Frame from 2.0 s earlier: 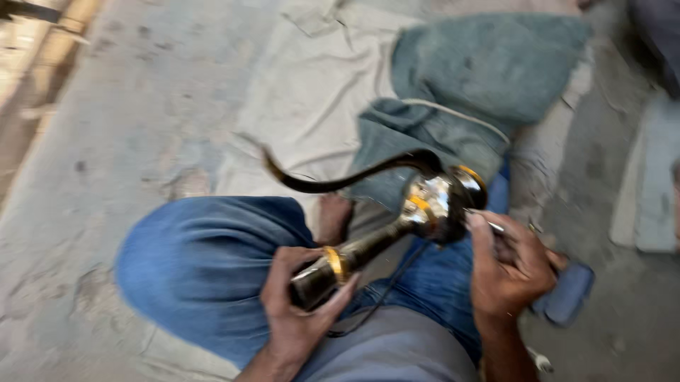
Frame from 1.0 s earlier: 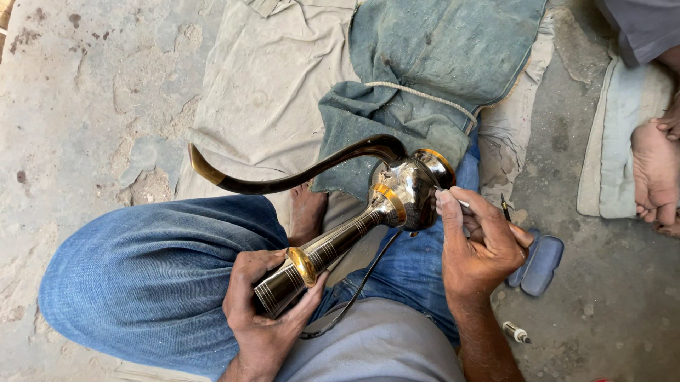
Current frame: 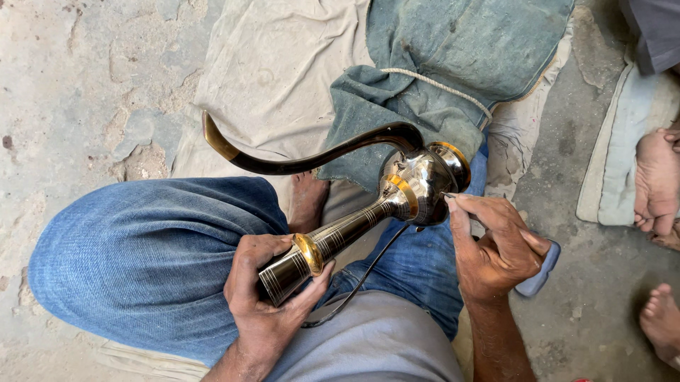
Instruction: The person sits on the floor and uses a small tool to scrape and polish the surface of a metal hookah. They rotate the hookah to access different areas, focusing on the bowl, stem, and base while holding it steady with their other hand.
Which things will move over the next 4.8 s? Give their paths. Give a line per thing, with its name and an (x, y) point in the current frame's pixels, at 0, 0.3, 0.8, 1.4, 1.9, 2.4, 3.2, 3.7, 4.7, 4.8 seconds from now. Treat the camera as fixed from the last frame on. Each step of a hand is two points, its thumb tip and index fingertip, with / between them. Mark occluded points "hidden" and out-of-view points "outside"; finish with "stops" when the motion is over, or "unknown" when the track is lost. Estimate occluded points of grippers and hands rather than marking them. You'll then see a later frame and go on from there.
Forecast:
black and gold metal hookah with curved spout and handle: (380, 209) (380, 209) (379, 209) (380, 209) (379, 209) (389, 195) (446, 122) (443, 121) (436, 124) (436, 124)
small metal scraping tool with wooden handle: (495, 220) (494, 222) (494, 225) (493, 228) (492, 230) (500, 213) (516, 184) (518, 183) (517, 190) (517, 191)
left hand: (327, 265)/(284, 244) (328, 267)/(285, 244) (329, 266)/(284, 243) (329, 267)/(286, 241) (330, 266)/(287, 241) (336, 245)/(298, 206) (413, 90)/outside (414, 89)/outside (399, 89)/(383, 19) (399, 90)/(384, 23)
right hand: (452, 200)/(464, 197) (449, 206)/(460, 203) (447, 213)/(456, 207) (448, 217)/(455, 213) (446, 220)/(451, 216) (456, 204)/(467, 201) (475, 166)/(487, 162) (475, 166)/(486, 161) (470, 177)/(482, 173) (469, 178)/(481, 174)

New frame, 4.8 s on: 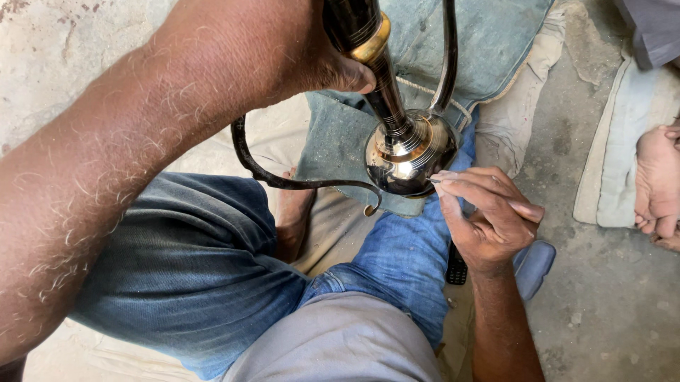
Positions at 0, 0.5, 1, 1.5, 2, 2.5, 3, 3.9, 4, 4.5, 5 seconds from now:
black and gold metal hookah with curved spout and handle: (397, 127) (399, 128) (399, 127) (385, 157) (341, 191) stops
small metal scraping tool with wooden handle: (487, 196) (487, 201) (485, 204) (488, 200) (454, 204) (453, 200) (454, 201) stops
left hand: (356, 92)/(336, 24) (363, 92)/(344, 37) (371, 88)/(360, 40) (298, 167)/(279, 96) (273, 240)/(222, 220) (279, 240)/(224, 217) stops
right hand: (440, 183)/(449, 179) (440, 187)/(447, 186) (440, 193)/(445, 193) (449, 193)/(465, 186) (419, 191)/(438, 183) (423, 184)/(436, 177) (423, 183)/(437, 177) (421, 186)/(433, 182) (420, 188)/(432, 185) (415, 196)/(426, 191) (413, 201)/(424, 194)

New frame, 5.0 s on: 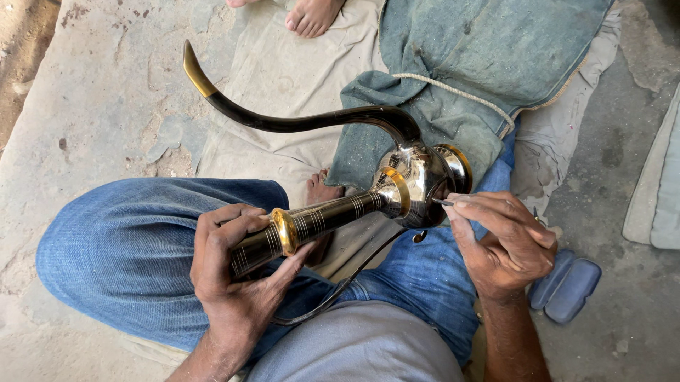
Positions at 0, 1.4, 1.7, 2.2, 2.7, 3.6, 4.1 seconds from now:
black and gold metal hookah with curved spout and handle: (374, 201) (419, 129) (420, 120) stops
small metal scraping tool with wooden handle: (493, 219) (519, 200) (516, 196) (517, 195) (517, 196) (513, 203) (512, 205)
left hand: (311, 241)/(258, 219) (356, 87)/(352, 10) (363, 79)/outside (367, 74)/(364, 9) (367, 75)/(359, 22) (367, 74)/(350, 39) (368, 70)/(355, 44)
right hand: (449, 210)/(463, 204) (475, 184)/(488, 181) (472, 177)/(488, 173) (472, 174)/(488, 171) (469, 178)/(485, 177) (464, 189)/(476, 186) (464, 194)/(473, 191)

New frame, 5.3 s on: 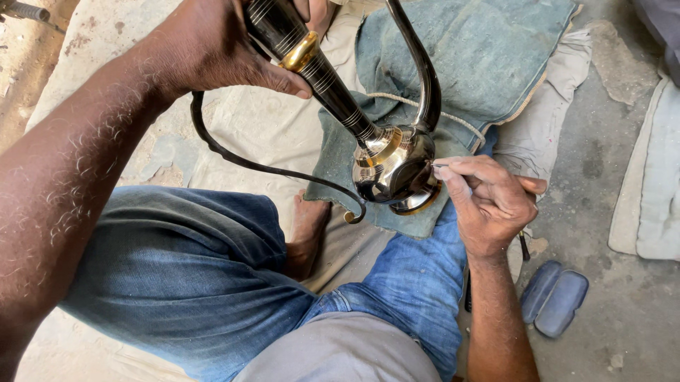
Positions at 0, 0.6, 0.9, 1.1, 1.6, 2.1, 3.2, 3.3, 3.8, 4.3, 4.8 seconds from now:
black and gold metal hookah with curved spout and handle: (367, 133) (368, 133) (368, 133) (364, 137) (335, 183) (335, 186) stops
small metal scraping tool with wooden handle: (489, 175) (487, 180) (481, 191) (477, 197) (463, 183) (461, 173) (463, 208) (462, 208) (463, 204) (461, 221) (459, 223)
left hand: (300, 99)/(297, 35) (296, 99)/(296, 25) (298, 99)/(297, 22) (292, 92)/(286, 27) (268, 203)/(227, 168) (272, 207)/(235, 175) stops
right hand: (449, 170)/(458, 165) (445, 171)/(458, 168) (443, 181)/(455, 177) (443, 186)/(454, 178) (426, 182)/(433, 171) (426, 175)/(429, 164) (429, 201)/(442, 191) (429, 200)/(443, 190) (426, 194)/(437, 185) (428, 208)/(438, 201) (429, 209)/(440, 203)

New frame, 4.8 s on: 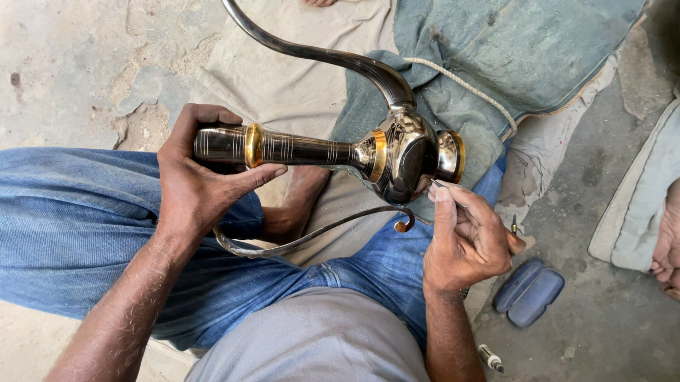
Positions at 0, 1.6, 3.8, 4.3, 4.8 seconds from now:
black and gold metal hookah with curved spout and handle: (351, 154) (358, 149) (380, 154) (373, 151) (359, 166)
small metal scraping tool with wooden handle: (477, 212) (477, 230) hidden (499, 240) (479, 191)
left hand: (278, 166)/(234, 124) (284, 163)/(244, 120) (354, 229)/(357, 220) (201, 110)/(228, 131) (195, 180)/(225, 183)
right hand: (445, 192)/(460, 187) (451, 204)/(462, 202) (461, 245)/(465, 238) (464, 231)/(482, 223) (443, 172)/(458, 163)

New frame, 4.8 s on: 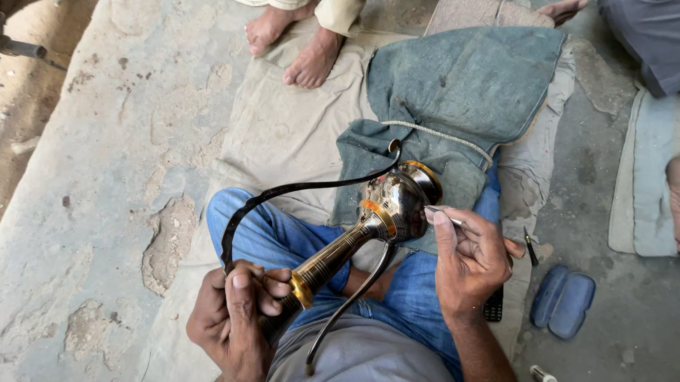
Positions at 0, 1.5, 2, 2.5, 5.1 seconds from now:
black and gold metal hookah with curved spout and handle: (365, 230) (361, 236) (356, 232) (353, 197) hidden
small metal scraping tool with wooden handle: (474, 229) (476, 232) (473, 235) (483, 212) (514, 241)
left hand: (235, 275)/(258, 270) (240, 280)/(260, 273) (237, 255)/(260, 250) (257, 96)/(283, 118) unknown
right hand: (439, 218)/(449, 209) (431, 220)/(440, 213) (428, 230)/(436, 223) (439, 203)/(447, 198) (460, 231)/(476, 228)

